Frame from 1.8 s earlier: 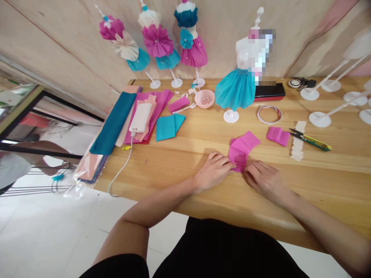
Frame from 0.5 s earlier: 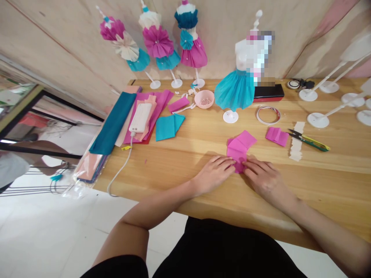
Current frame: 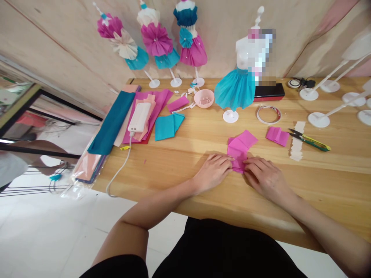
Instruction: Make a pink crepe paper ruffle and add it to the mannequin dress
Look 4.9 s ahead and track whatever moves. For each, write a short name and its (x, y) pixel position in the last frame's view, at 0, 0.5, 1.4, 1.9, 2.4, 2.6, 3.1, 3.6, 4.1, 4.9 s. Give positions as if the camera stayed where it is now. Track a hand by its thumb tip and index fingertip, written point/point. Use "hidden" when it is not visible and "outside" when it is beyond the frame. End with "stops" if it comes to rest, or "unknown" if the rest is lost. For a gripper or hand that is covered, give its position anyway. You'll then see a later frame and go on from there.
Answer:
left hand: (231, 170)/(231, 170) (231, 169)/(230, 168) (236, 171)/(234, 169) (237, 174)/(232, 169) (231, 179)/(232, 169) (233, 176)/(231, 169) (232, 171)/(230, 170) (233, 174)/(230, 169) (233, 173)/(230, 170) (229, 169)/(226, 167)

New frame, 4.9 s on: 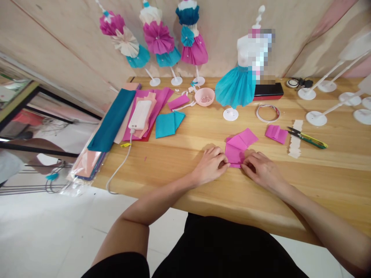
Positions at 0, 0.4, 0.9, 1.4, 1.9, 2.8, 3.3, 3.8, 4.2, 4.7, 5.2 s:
left hand: (230, 165)/(226, 164) (229, 165)/(226, 163) (230, 166)/(228, 163) (229, 166)/(228, 164) (227, 165)/(226, 167) (230, 167)/(229, 168) (229, 169)/(232, 169) (230, 173)/(235, 173) (231, 172)/(235, 171) (231, 171)/(233, 171) (232, 171)/(229, 168)
right hand: (244, 165)/(246, 166) (243, 165)/(245, 164) (244, 167)/(242, 164) (243, 167)/(243, 166) (243, 169)/(241, 166) (241, 171)/(240, 169) (241, 170)/(238, 160) (258, 152)/(254, 138) (247, 172)/(243, 160) (240, 174)/(242, 174) (242, 173)/(244, 172)

